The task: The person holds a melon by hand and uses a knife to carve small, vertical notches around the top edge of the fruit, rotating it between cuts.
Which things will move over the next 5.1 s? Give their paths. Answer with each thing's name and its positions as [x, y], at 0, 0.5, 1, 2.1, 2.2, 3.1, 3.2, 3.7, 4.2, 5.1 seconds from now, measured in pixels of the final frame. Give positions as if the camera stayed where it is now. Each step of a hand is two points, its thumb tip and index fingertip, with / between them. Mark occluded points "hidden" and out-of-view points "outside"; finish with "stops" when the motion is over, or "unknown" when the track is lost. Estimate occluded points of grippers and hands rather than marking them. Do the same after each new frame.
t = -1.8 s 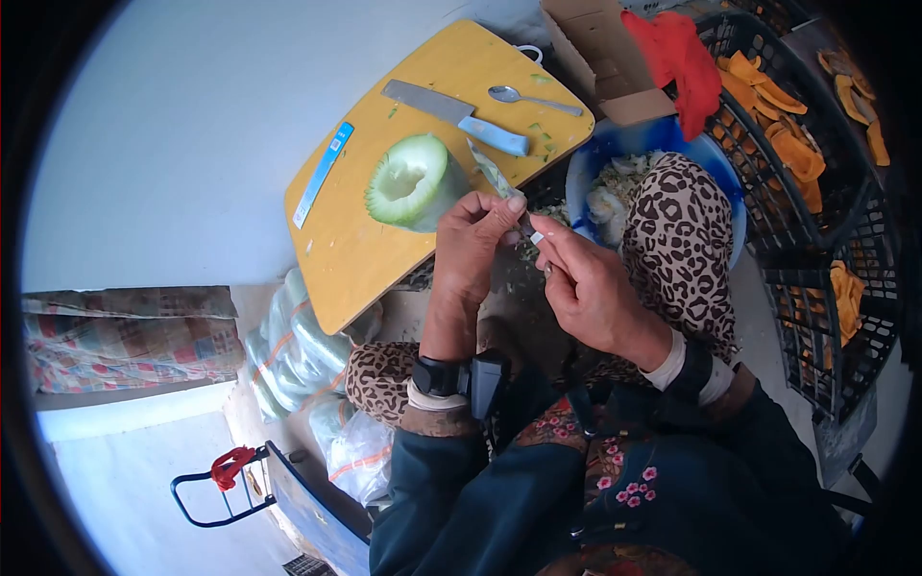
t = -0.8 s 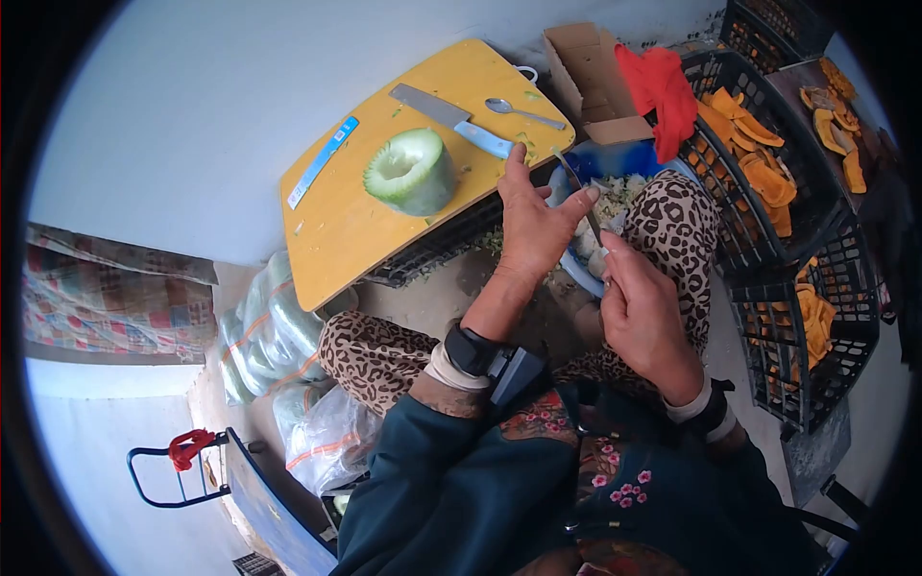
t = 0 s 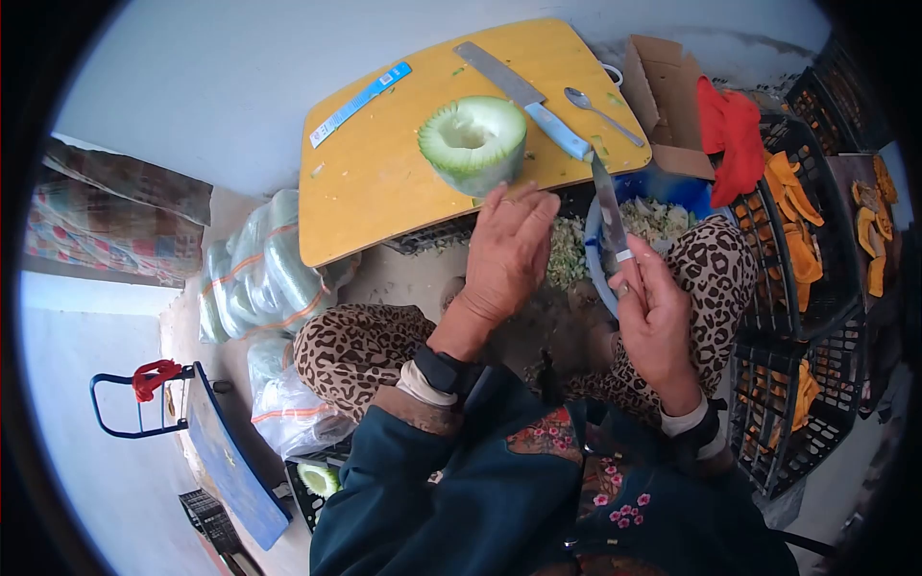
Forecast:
hollowed green melon half: [473, 144] [473, 144] [472, 142] [477, 139] [477, 139] [455, 132] [446, 135] [453, 131] [457, 142] [448, 148]
pointed paring knife with brown handle: [617, 235] [580, 223] [573, 207] [566, 229] [564, 227] [538, 208] [532, 210] [534, 201] [540, 213] [535, 220]
left hand: [539, 228]/[549, 194] [526, 211]/[521, 166] [508, 177]/[413, 151] [449, 140]/[400, 118] [472, 156]/[384, 137] [482, 160]/[420, 126] [469, 159]/[416, 129] [481, 148]/[414, 132] [483, 158]/[416, 144] [473, 156]/[412, 145]
right hand: [627, 289]/[629, 239] [596, 273]/[593, 226] [575, 262]/[578, 214] [579, 279]/[577, 232] [578, 275]/[575, 228] [553, 258]/[548, 208] [549, 260]/[542, 210] [548, 254]/[540, 203] [555, 268]/[547, 214] [550, 274]/[543, 223]

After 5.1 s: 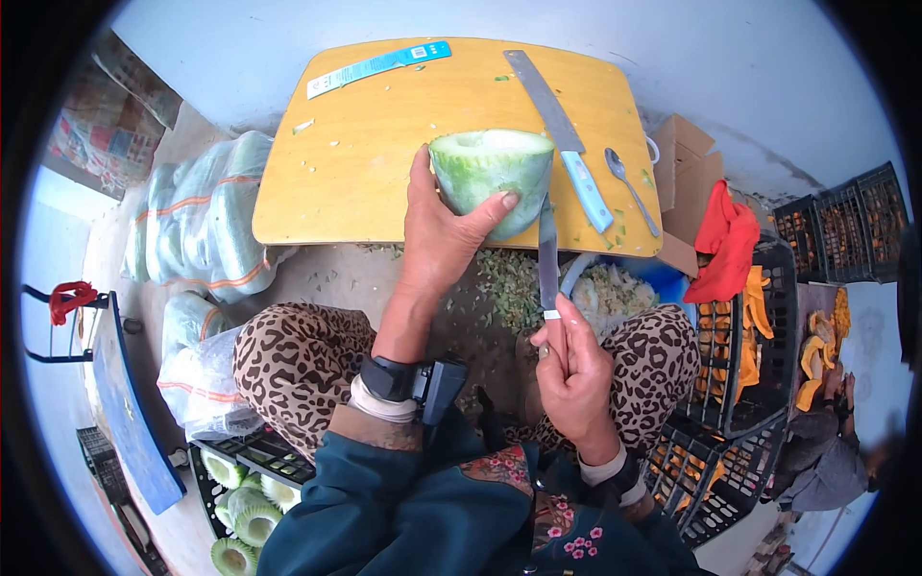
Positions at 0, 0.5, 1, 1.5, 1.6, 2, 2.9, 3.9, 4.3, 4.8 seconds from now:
hollowed green melon half: [491, 179] [514, 192] [541, 202] [542, 201] [536, 202] [565, 221] [544, 213] [532, 212] [528, 205] [525, 205]
pointed paring knife with brown handle: [549, 289] [562, 308] [566, 317] [566, 317] [565, 318] [567, 323] [566, 314] [563, 335] [563, 324] [563, 316]
left hand: [515, 199]/[438, 149] [530, 239]/[442, 154] [547, 261]/[477, 160] [552, 249]/[463, 154] [542, 252]/[458, 156] [532, 272]/[496, 160] [533, 270]/[458, 160] [526, 262]/[455, 159] [510, 251]/[451, 158] [523, 253]/[451, 167]
right hand: [545, 349]/[558, 297] [561, 360]/[573, 312] [565, 367]/[578, 321] [565, 369]/[577, 323] [564, 370]/[577, 325] [566, 369]/[576, 328] [564, 362]/[576, 319] [552, 391]/[576, 346] [552, 378]/[573, 334] [556, 372]/[575, 326]

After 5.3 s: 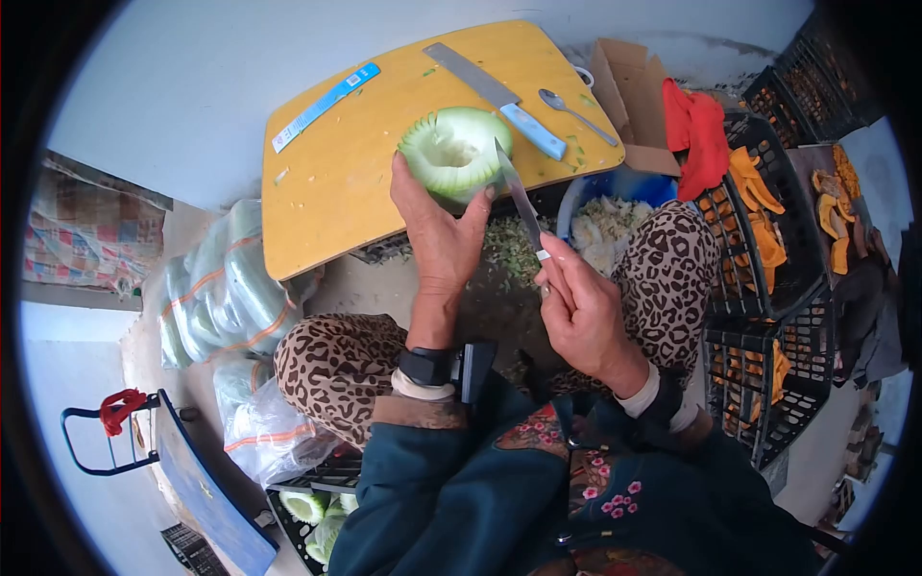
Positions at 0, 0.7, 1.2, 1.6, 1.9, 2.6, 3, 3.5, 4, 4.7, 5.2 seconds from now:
pointed paring knife with brown handle: [532, 232] [536, 232] [545, 241] [549, 243] [537, 225] [520, 191] [544, 248] [560, 228] [536, 216] stops
left hand: [486, 193]/[397, 153] [487, 192]/[407, 143] [491, 201]/[422, 145] [493, 204]/[429, 147] [494, 203]/[427, 149] [496, 206]/[430, 150] [488, 204]/[422, 149] stops
right hand: [553, 286]/[545, 234] [565, 286]/[550, 238] [574, 297]/[559, 246] [578, 302]/[562, 249] [565, 291]/[551, 238] [549, 263]/[535, 209] [577, 319]/[561, 267] [584, 288]/[578, 234] [558, 271]/[549, 215] stops

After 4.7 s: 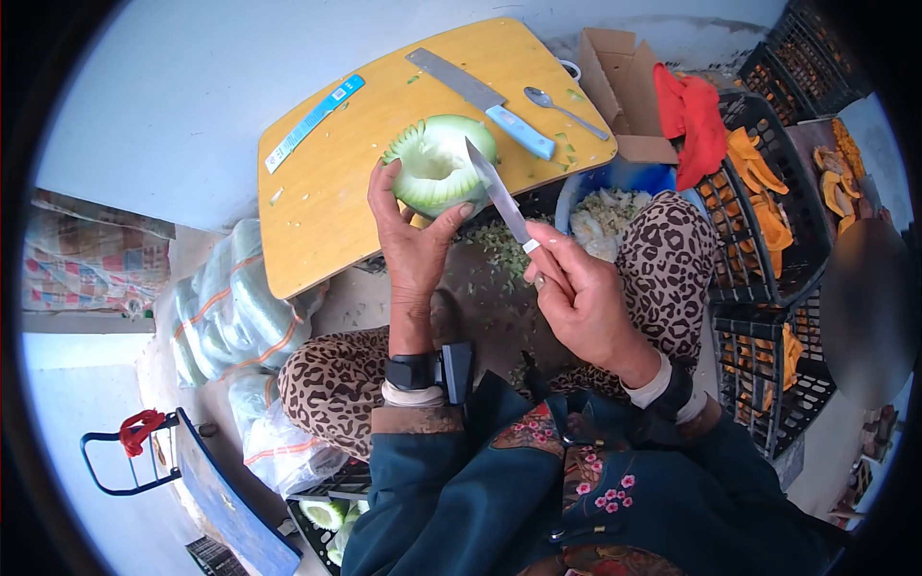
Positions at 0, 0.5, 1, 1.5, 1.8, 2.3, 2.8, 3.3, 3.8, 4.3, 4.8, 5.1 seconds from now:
pointed paring knife with brown handle: [519, 226] [521, 229] [515, 222] [504, 207] [506, 216] [526, 263] [522, 231] [524, 237] [528, 237] [533, 241] [535, 245] [517, 212]
left hand: [470, 210]/[400, 164] [468, 212]/[399, 164] [472, 214]/[403, 165] [475, 218]/[408, 165] [473, 219]/[406, 163] [462, 209]/[392, 162] [468, 214]/[398, 164] [470, 212]/[399, 162] [471, 213]/[420, 163] [476, 215]/[426, 164] [477, 217]/[428, 168] [481, 220]/[437, 171]
right hand: [544, 279]/[531, 224] [548, 279]/[535, 226] [540, 274]/[529, 223] [528, 255]/[516, 205] [531, 267]/[519, 217] [558, 312]/[541, 261] [548, 286]/[536, 233] [553, 292]/[538, 238] [558, 295]/[542, 241] [565, 296]/[548, 240] [563, 313]/[551, 254] [550, 283]/[532, 224]

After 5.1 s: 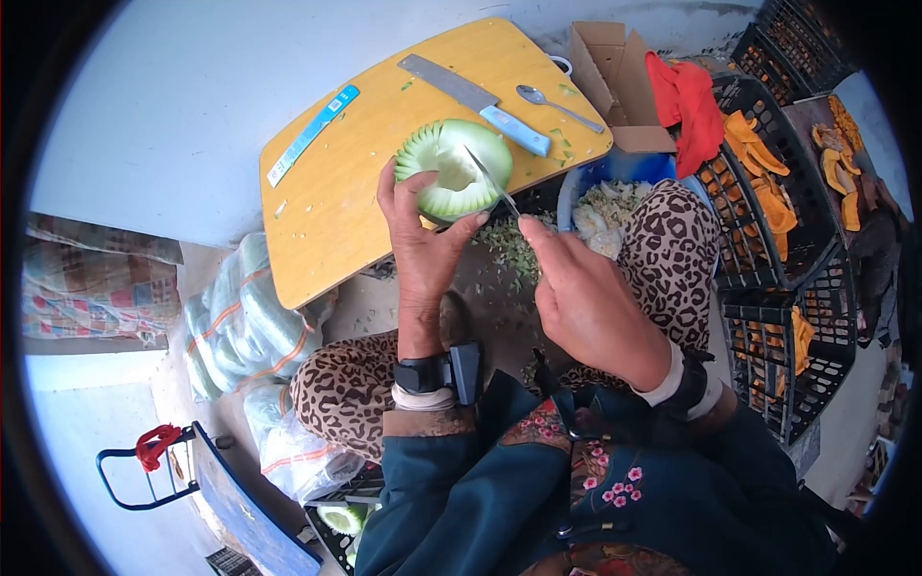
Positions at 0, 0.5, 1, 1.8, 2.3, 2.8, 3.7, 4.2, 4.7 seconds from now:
pointed paring knife with brown handle: [513, 210] [513, 221] [555, 264] [511, 222] [538, 226] [523, 229] [519, 226] [516, 222] [535, 228]
left hand: [480, 220]/[433, 175] [480, 216]/[425, 176] [465, 212]/[411, 172] [463, 215]/[409, 173] [465, 214]/[410, 171] [465, 214]/[411, 171] [468, 215]/[413, 172] [476, 222]/[421, 172] [485, 217]/[391, 161]
right hand: [550, 279]/[528, 221] [548, 296]/[527, 236] [589, 317]/[569, 270] [542, 270]/[524, 215] [561, 274]/[549, 224] [549, 281]/[535, 226] [554, 270]/[532, 219] [547, 268]/[527, 219] [566, 275]/[549, 224]

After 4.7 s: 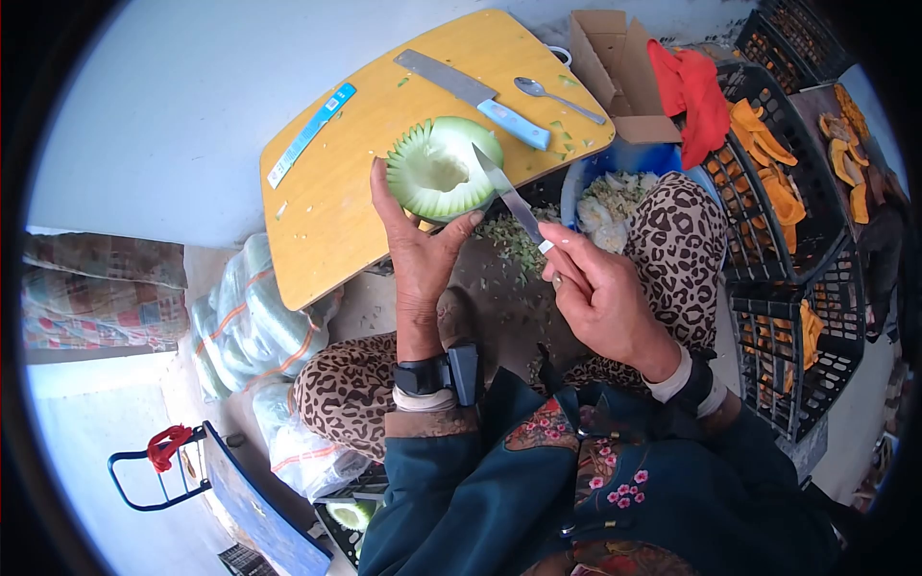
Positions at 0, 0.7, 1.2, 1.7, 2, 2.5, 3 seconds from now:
pointed paring knife with brown handle: [532, 228] [527, 225] [528, 234] [530, 234] [517, 222] [503, 201] [501, 222]
right hand: [565, 275]/[546, 223] [556, 275]/[541, 223] [559, 283]/[542, 231] [559, 286]/[542, 234] [542, 274]/[528, 222] [529, 252]/[516, 196] [526, 272]/[513, 223]

